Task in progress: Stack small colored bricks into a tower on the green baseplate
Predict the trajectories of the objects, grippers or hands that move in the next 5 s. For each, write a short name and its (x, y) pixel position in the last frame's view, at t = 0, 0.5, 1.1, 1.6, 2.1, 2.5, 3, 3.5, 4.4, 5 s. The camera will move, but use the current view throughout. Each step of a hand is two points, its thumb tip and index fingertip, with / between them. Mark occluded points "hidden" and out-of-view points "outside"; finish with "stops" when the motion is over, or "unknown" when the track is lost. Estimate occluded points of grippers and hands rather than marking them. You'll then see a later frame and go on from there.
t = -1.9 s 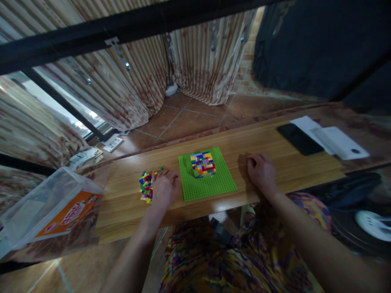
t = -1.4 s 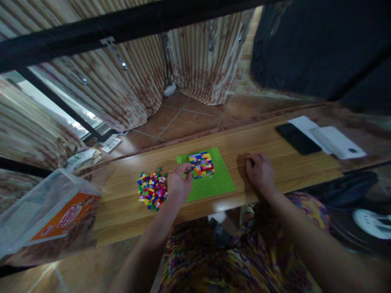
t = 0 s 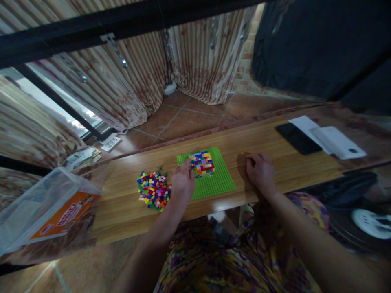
left hand: (190, 171)/(193, 161) (188, 168)/(188, 161) (191, 165)/(189, 161) (167, 179)/(169, 177) (170, 189)/(171, 189) (173, 184)/(175, 186) (185, 176)/(187, 177) (186, 174)/(189, 176) (186, 176)/(190, 177) (191, 173)/(194, 175)

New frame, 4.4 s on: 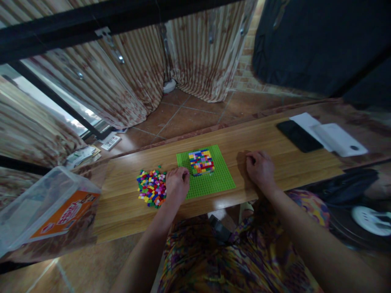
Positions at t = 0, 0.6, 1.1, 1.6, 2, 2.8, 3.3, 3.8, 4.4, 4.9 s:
left hand: (186, 175)/(189, 175) (190, 172)/(194, 173) (192, 170)/(195, 172) (191, 170)/(194, 173) (190, 170)/(194, 174) (191, 171)/(196, 173) (180, 179)/(184, 175) (171, 185)/(176, 184) (166, 176)/(168, 173) (170, 173)/(173, 175)

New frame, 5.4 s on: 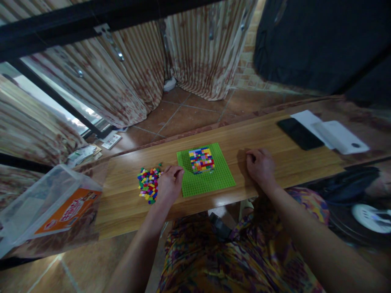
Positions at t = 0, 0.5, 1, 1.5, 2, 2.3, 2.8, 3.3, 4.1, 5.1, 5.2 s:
small orange brick: hidden hidden (185, 169) (188, 169) (193, 167) (196, 168) (197, 168) hidden hidden hidden hidden
left hand: (181, 171)/(184, 172) (182, 172)/(186, 171) (182, 170)/(187, 169) (185, 171)/(189, 169) (191, 169)/(194, 169) (195, 167)/(197, 168) (195, 168)/(196, 167) (194, 167)/(195, 168) (172, 182)/(174, 178) (172, 177)/(176, 178) (172, 178)/(176, 179)

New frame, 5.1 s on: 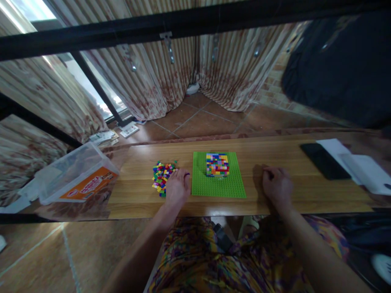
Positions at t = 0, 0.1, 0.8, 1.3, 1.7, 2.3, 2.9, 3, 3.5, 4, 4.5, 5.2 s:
small pink brick: hidden hidden (193, 173) (212, 167) (212, 168) hidden hidden hidden hidden hidden hidden hidden
left hand: (186, 175)/(190, 177) (186, 176)/(190, 178) (193, 174)/(195, 174) (210, 168)/(216, 170) (211, 168)/(215, 167) (210, 167)/(216, 163) (211, 172)/(217, 166) (211, 177)/(217, 168) (168, 192)/(168, 187) (174, 199)/(174, 197) (177, 189)/(179, 185) (183, 187)/(186, 186)

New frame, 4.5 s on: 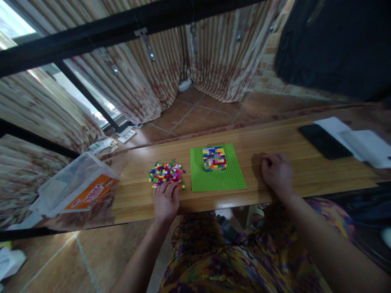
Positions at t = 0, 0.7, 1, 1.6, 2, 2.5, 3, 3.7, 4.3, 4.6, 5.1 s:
small light blue brick: hidden hidden (187, 178) (185, 181) (185, 178) (187, 178) (188, 178) (189, 176) (204, 163) (211, 161) hidden
left hand: (177, 187)/(179, 184) (182, 185)/(186, 184) (189, 180)/(189, 178) (188, 179)/(189, 177) (189, 178)/(188, 178) (183, 178)/(188, 174) (185, 179)/(190, 176) (184, 176)/(189, 173) (203, 166)/(208, 164) (207, 164)/(213, 162) (211, 163)/(213, 164)

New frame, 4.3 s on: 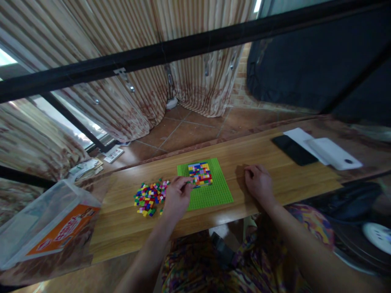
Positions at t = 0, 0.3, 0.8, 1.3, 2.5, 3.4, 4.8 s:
left hand: (190, 184)/(194, 181) (194, 182)/(200, 179) (198, 180)/(200, 181) (198, 181)/(199, 183) (188, 191)/(191, 184) (175, 198)/(179, 197) (193, 186)/(196, 185)

